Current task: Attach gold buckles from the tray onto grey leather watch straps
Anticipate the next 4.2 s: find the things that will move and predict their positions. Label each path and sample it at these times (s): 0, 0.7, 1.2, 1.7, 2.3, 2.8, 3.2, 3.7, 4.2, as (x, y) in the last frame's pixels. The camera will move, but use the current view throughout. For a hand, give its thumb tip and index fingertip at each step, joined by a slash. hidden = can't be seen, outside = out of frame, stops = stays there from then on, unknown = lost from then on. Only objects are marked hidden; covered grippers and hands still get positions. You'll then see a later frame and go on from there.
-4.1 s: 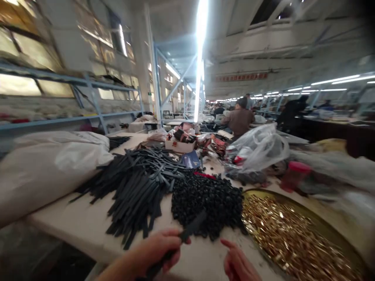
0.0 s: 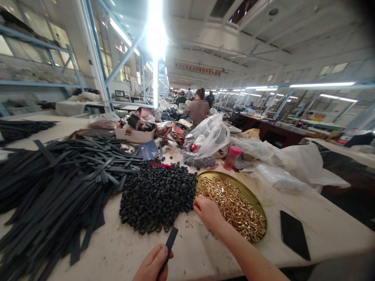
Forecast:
grey leather watch strap: (168, 249) (168, 255) (171, 252) (173, 249) (169, 248) (166, 256) (167, 255) (168, 266) (171, 269)
gold buckle: hidden hidden hidden (214, 199) (179, 248) (179, 259) (178, 252) (181, 253) (176, 255)
right hand: (196, 205)/(196, 206) (190, 220)/(188, 221) (235, 196)/(232, 196) (215, 198)/(216, 201) (176, 264)/(178, 257) (175, 280)/(177, 269) (182, 251)/(180, 252) (183, 253)/(183, 246) (178, 257)/(175, 246)

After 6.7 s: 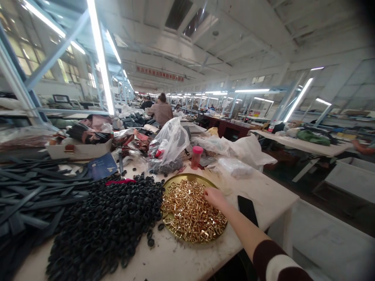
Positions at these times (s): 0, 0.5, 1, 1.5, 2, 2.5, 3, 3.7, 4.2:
small black keeper loop: (161, 226) (161, 226) (161, 226) (160, 231) (128, 280) outside outside outside hidden
right hand: (203, 195)/(206, 196) (197, 194)/(200, 194) (190, 204)/(187, 206) (161, 231)/(159, 235) outside outside outside outside outside

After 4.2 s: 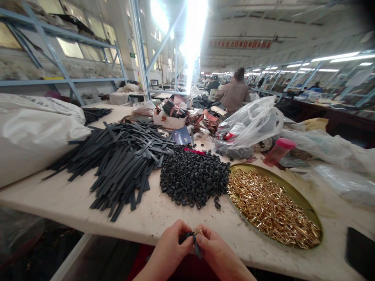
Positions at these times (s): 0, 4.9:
grey leather watch strap: (189, 237) (175, 214)
left hand: (193, 238)/(191, 239) (119, 173)/(116, 173)

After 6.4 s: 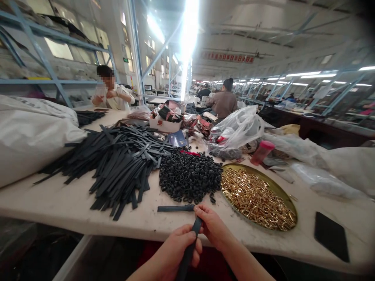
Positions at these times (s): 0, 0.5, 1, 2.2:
grey leather watch strap: (189, 248) (188, 231) (190, 233) (167, 222)
small black keeper loop: (213, 201) (213, 201) (213, 205) (199, 238)
left hand: (197, 232)/(203, 231) (193, 227)/(196, 221) (195, 228)/(199, 221) (165, 219)/(161, 206)
right hand: (194, 207)/(196, 213) (224, 202)/(222, 202) (214, 205)/(211, 204) (196, 230)/(201, 238)

